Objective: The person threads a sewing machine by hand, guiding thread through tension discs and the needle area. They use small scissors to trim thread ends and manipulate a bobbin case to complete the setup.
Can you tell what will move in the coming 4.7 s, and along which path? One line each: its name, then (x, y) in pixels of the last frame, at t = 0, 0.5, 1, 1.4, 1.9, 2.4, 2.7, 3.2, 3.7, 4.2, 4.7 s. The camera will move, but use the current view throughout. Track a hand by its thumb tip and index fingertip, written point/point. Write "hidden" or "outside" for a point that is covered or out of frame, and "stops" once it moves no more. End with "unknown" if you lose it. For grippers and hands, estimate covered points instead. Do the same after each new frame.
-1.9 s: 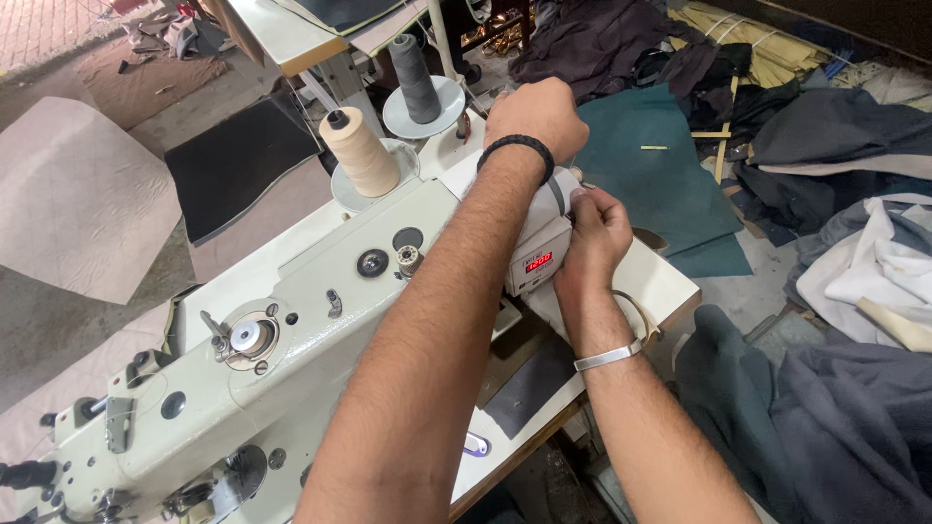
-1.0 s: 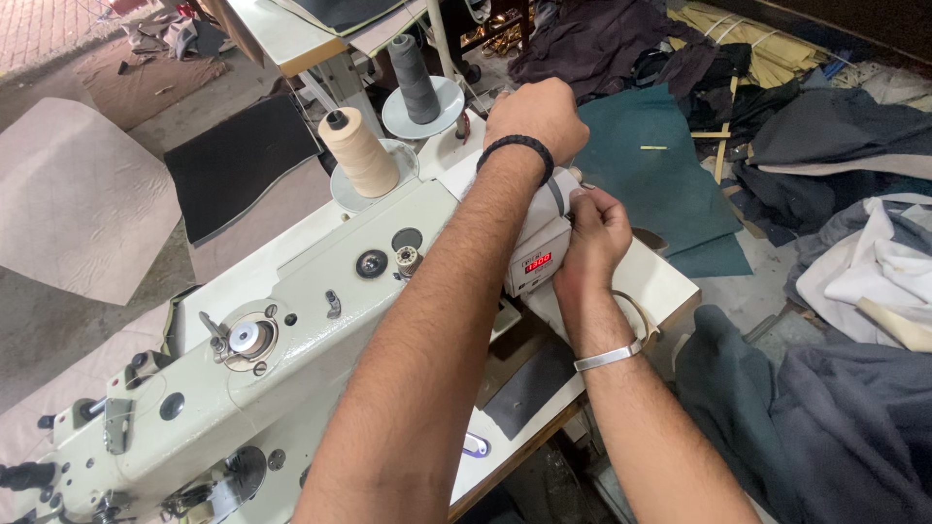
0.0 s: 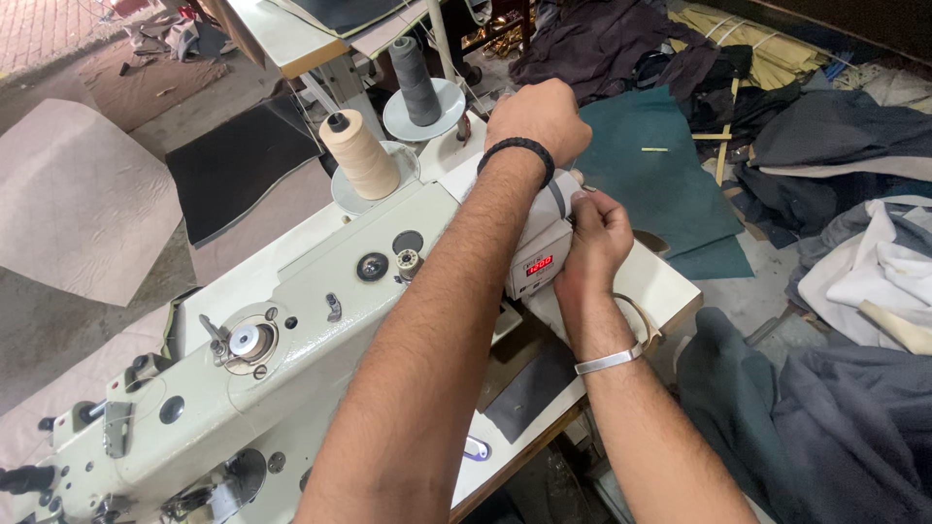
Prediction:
small bobbin wound with cream thread: (577, 178) (576, 176) (577, 177) (577, 177) (578, 176) (577, 177) (546, 247) (472, 415) outside outside outside
purple thread snips: (472, 447) (472, 447) (472, 447) (472, 447) (472, 447) (472, 447) (472, 447) (472, 447) (472, 447) (472, 447) (427, 416)
strand of cream sewing thread: hidden hidden hidden hidden hidden hidden hidden (609, 166) (485, 310) (311, 513) outside
left hand: (564, 130)/(563, 129) (563, 129)/(561, 126) (563, 135)/(561, 126) (561, 132)/(558, 124) (563, 129)/(561, 125) (565, 130)/(563, 122) (574, 128)/(569, 120) (565, 157)/(576, 146) outside outside outside
right hand: (581, 198)/(586, 193) (583, 197)/(586, 193) (584, 197)/(587, 194) (584, 196)/(588, 193) (584, 197)/(587, 193) (609, 174)/(595, 169) (586, 170)/(572, 173) (609, 216)/(593, 209) outside outside (407, 461)/(413, 419)

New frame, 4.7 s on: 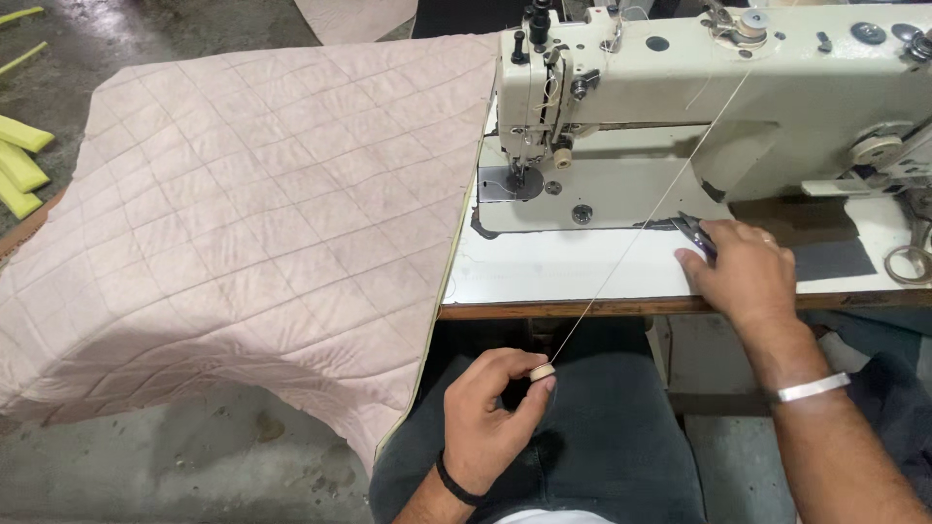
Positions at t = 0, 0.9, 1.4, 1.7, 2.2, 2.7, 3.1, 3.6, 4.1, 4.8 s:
small bobbin wound with cream thread: (542, 373) (537, 378) (539, 379) (545, 378) (549, 376) (551, 374) (537, 363) (511, 305) (516, 225) (529, 212)
purple thread snips: (696, 236) (601, 364) (603, 363) (591, 350) (607, 347) (620, 353) (644, 253) (674, 231) stops
metal bobbin case: (582, 214) (582, 214) (582, 214) (582, 214) (582, 214) (582, 214) (582, 214) (570, 210) (557, 226) (539, 232)
strand of cream sewing thread: (648, 221) (654, 216) (653, 219) (650, 219) (653, 220) (726, 136) hidden hidden hidden hidden
left hand: (549, 377)/(539, 358) (543, 388)/(536, 369) (546, 387)/(539, 368) (552, 386)/(546, 367) (555, 384)/(550, 365) (557, 384)/(552, 364) (542, 373)/(539, 353) (513, 317)/(512, 299) (522, 231)/(514, 222) (531, 220)/(525, 208)
right hand: (679, 252)/(705, 223) (610, 352)/(588, 379) (612, 354)/(592, 379) (597, 346)/(586, 373) (614, 341)/(603, 372) (622, 337)/(601, 361) (631, 263)/(653, 242) (568, 222)/(568, 200) (554, 225)/(552, 214) (549, 234)/(539, 226)

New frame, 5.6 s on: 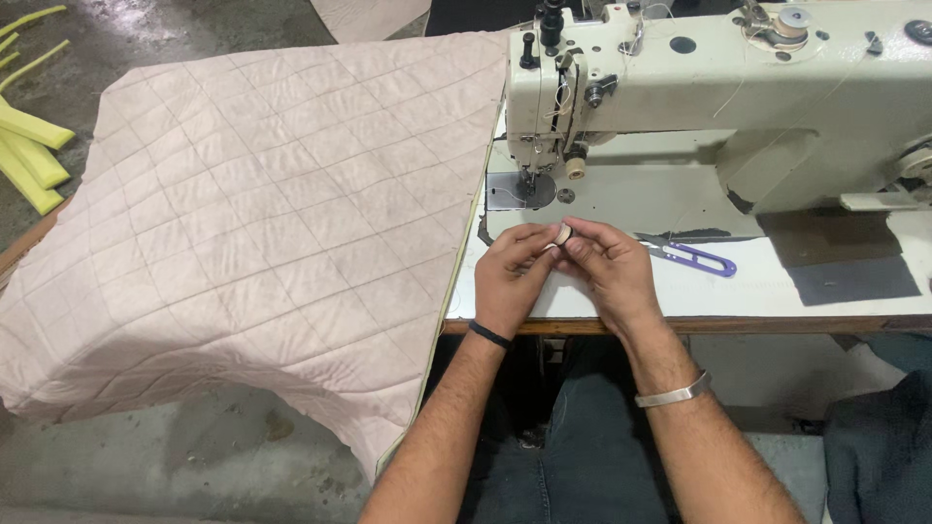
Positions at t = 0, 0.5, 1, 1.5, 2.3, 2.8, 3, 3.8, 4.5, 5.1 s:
small bobbin wound with cream thread: (562, 234) (568, 246) (558, 257) (560, 257) (565, 253) hidden hidden hidden hidden hidden
left hand: (555, 252)/(556, 227) (553, 258)/(561, 210) (538, 242)/(539, 241) (541, 243)/(542, 246) (532, 239)/(529, 243) (496, 227)/(503, 234) (498, 227)/(505, 235) (509, 245)/(496, 226) (551, 254)/(550, 246) (544, 254)/(542, 259)
right hand: (573, 242)/(566, 223) (575, 244)/(565, 229) (558, 256)/(556, 239) (565, 256)/(563, 235) (566, 261)/(557, 240) (569, 260)/(557, 243) (569, 263)/(557, 247) (569, 260)/(562, 243) (564, 257)/(568, 234) (573, 244)/(565, 237)

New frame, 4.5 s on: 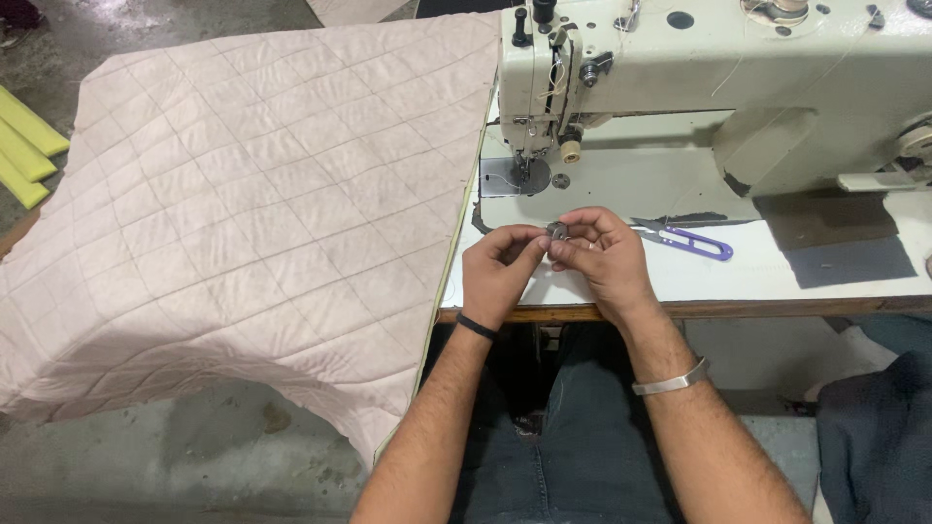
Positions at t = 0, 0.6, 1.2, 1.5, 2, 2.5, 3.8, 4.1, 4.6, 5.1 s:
small bobbin wound with cream thread: hidden hidden hidden hidden hidden hidden hidden (545, 366) (548, 328) (550, 342)
metal bobbin case: (556, 231) (555, 230) (553, 227) (558, 231) (551, 238) (543, 303) (533, 337) (542, 366) (544, 326) (546, 340)
left hand: (544, 240)/(542, 233) (537, 241)/(535, 246) (548, 243)/(543, 225) (550, 249)/(547, 231) (542, 239)/(544, 233) (526, 298)/(530, 306) (527, 336)/(531, 337) (531, 370)/(532, 375) (528, 318)/(537, 325) (529, 327)/(536, 334)
right hand: (557, 243)/(561, 220) (566, 230)/(558, 224) (563, 231)/(557, 224) (562, 233)/(559, 225) (560, 235)/(554, 235) (584, 213)/(569, 201) (572, 232)/(568, 216) (568, 232)/(561, 217) (539, 300)/(523, 315) (584, 234)/(589, 255)

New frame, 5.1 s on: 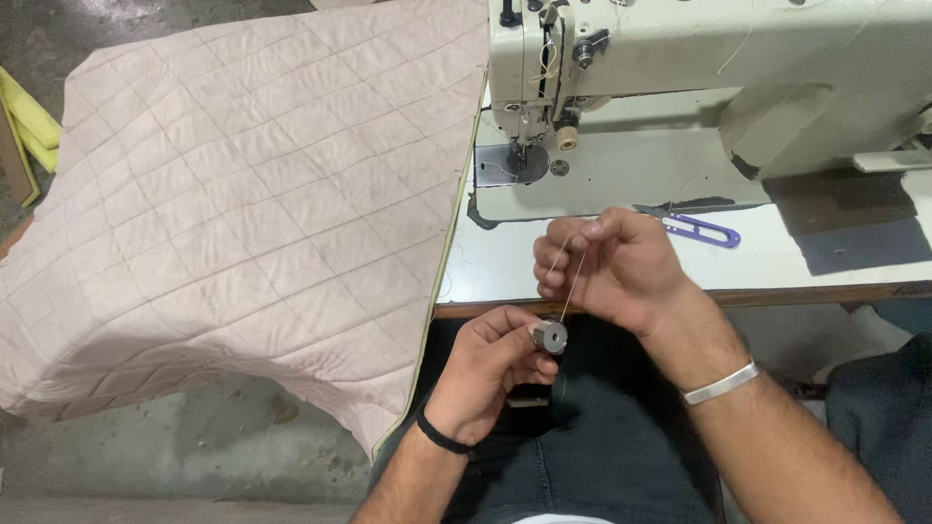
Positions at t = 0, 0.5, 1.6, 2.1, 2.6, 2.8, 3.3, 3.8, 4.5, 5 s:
small bobbin wound with cream thread: (555, 338) (528, 330) hidden hidden hidden hidden hidden hidden hidden hidden
metal bobbin case: (550, 336) (527, 330) hidden hidden hidden hidden hidden hidden hidden hidden
left hand: (532, 322)/(540, 330) (514, 321)/(525, 327) (474, 239)/(482, 235) (476, 223)/(483, 221) (471, 228)/(478, 227) (472, 220)/(479, 219) (476, 214)/(482, 213) (475, 212)/(482, 213) (469, 213)/(477, 215) (468, 217)/(476, 220)
right hand: (590, 224)/(595, 246) (580, 212)/(578, 227) (588, 213)/(587, 214) (577, 219)/(580, 227) stops

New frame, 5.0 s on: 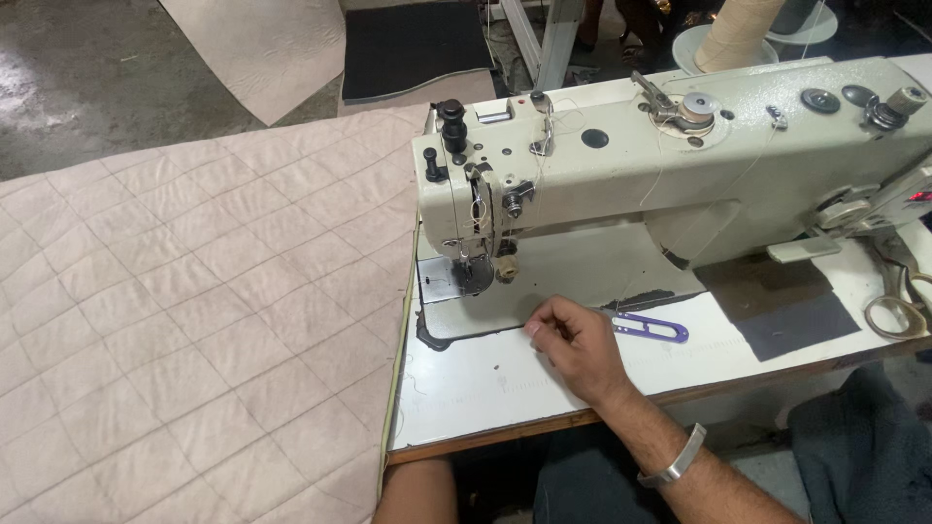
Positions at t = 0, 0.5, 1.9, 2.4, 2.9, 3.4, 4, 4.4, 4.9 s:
strand of cream sewing thread: (740, 180) (740, 180) (607, 250) (654, 246) (528, 223) (501, 247) (519, 258) (519, 243) (515, 235)
left hand: (420, 321)/(428, 319) (422, 321)/(429, 320) (565, 397)/(561, 379) (528, 188)/(510, 158) (545, 254)/(534, 251) (491, 273)/(491, 272) (563, 323)/(550, 273) (520, 293)/(533, 280) (520, 265)/(519, 258)
right hand: (531, 326)/(533, 333) (528, 326)/(531, 335) (601, 381)/(617, 317) (640, 331)/(631, 313) (614, 249)/(596, 241) (550, 282)/(550, 273) (557, 291)/(555, 279) (551, 264)/(553, 262) (542, 263)/(544, 251)

